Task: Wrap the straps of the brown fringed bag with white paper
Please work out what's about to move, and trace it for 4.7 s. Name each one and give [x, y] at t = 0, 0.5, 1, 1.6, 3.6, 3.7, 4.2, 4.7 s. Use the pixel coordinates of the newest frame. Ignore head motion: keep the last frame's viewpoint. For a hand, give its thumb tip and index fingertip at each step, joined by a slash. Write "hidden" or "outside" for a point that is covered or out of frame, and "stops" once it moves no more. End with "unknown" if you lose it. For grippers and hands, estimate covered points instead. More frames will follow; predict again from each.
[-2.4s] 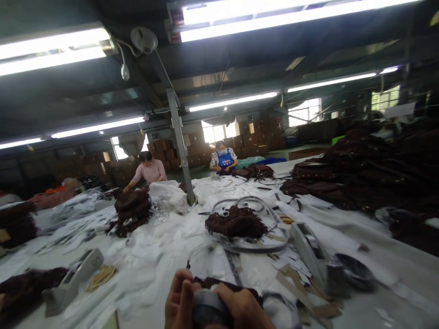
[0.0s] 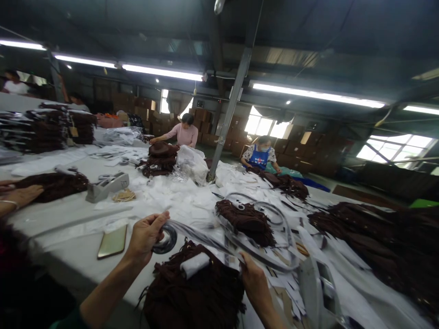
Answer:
long strap wrapped in white paper: [165, 238] [161, 236] [159, 226] [192, 254] [201, 263] [205, 263] [205, 267] [215, 267]
left hand: [170, 213]/[169, 219] [167, 214]/[165, 218] [165, 206]/[163, 210] [197, 234]/[192, 241] [217, 256]/[210, 252] [208, 241]/[205, 244] [219, 261]/[218, 248] [213, 238]/[213, 240]
right hand: [241, 259]/[237, 253] [241, 261]/[239, 253] [242, 250]/[237, 274] [199, 256]/[202, 241] [201, 274]/[199, 264] [200, 274]/[205, 266] [211, 272]/[212, 270] [215, 269]/[216, 273]

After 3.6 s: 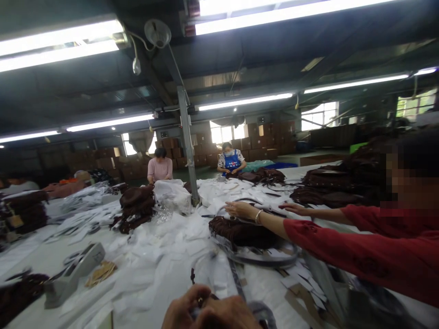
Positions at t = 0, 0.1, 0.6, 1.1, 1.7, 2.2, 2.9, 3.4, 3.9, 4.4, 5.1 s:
long strap wrapped in white paper: [200, 312] [203, 310] [205, 314] [214, 308] [215, 328] [218, 307] [220, 319] [221, 327] [215, 325] [213, 323] [219, 324]
small white cardboard strip: hidden hidden hidden hidden hidden hidden hidden hidden [279, 290] outside [207, 323]
left hand: [207, 296]/[205, 292] [194, 283]/[197, 286] [213, 300]/[211, 282] [201, 275]/[205, 276] [212, 324]/[214, 323] [210, 302]/[213, 316] [212, 326]/outside [210, 327]/[210, 323] [201, 318]/[204, 325] [199, 318]/outside outside/[202, 311]
right hand: [207, 325]/[202, 314] [204, 327]/[207, 312] [215, 316]/[217, 312] [215, 310]/[220, 315] outside/[226, 325] [224, 303]/[224, 293] [205, 327]/[205, 321] [263, 298]/[262, 289] [287, 295]/[283, 291] outside outside

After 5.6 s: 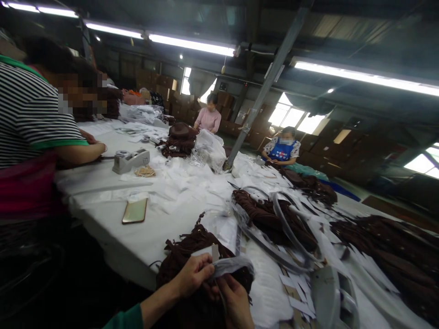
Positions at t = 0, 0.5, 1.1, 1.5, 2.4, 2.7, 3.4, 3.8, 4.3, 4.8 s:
long strap wrapped in white paper: [228, 268] [227, 268] [229, 270] [222, 272] [211, 274] [213, 275] [223, 273] [217, 265] [229, 267] [229, 270]
small white cardboard strip: [215, 255] [213, 256] [212, 258] [215, 270] [210, 272] [213, 273] [215, 268] [210, 267] [216, 267] [213, 271]
left hand: [216, 267]/[217, 268] [217, 267]/[222, 267] [218, 271]/[220, 270] [220, 278]/[224, 278] [211, 253]/[207, 269] [213, 253]/[207, 268] [217, 281]/[224, 273] [220, 272]/[217, 273] [214, 270]/[215, 265] [215, 271]/[212, 273]
right hand: [217, 275]/[214, 279] [217, 273]/[214, 282] [227, 283]/[222, 276] [221, 266]/[216, 266] [215, 279]/[209, 268] [217, 280]/[210, 268] [220, 284]/[217, 263] [223, 267]/[214, 267] [228, 279]/[216, 270] [320, 312]/[320, 298]

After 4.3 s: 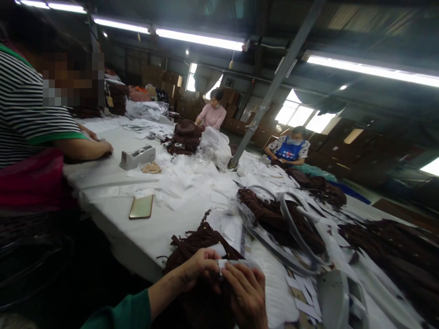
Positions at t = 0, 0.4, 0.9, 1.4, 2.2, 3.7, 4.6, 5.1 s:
long strap wrapped in white paper: [237, 267] [242, 271] [243, 272] [243, 273] [243, 270] [238, 266] [240, 280] [248, 279]
small white cardboard strip: [223, 267] [219, 270] [219, 270] [218, 270] [222, 269] [222, 267] [226, 271] [226, 275]
piece of clear tape: hidden hidden hidden hidden outside [224, 274] hidden hidden
left hand: [221, 269]/[222, 264] [222, 270]/[219, 272] [223, 270]/[218, 272] [222, 270]/[217, 271] [225, 271]/[220, 270] [223, 268]/[221, 267] [226, 267]/[224, 267] [232, 276]/[228, 266]
right hand: [235, 280]/[224, 270] [332, 319]/[332, 304] outside unknown

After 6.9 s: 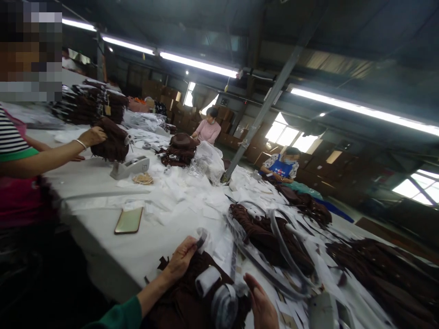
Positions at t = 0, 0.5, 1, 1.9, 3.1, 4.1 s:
left hand: [198, 242]/[203, 244] [200, 256]/[208, 252] [195, 246]/[200, 245] [195, 238]/[200, 238] [189, 244]/[191, 248] [193, 243]/[195, 242]
right hand: [252, 281]/[242, 273] [207, 244]/[205, 249] [210, 234]/[207, 247] [203, 242]/[202, 242] [200, 240]/[197, 245] [191, 251]/[188, 257]

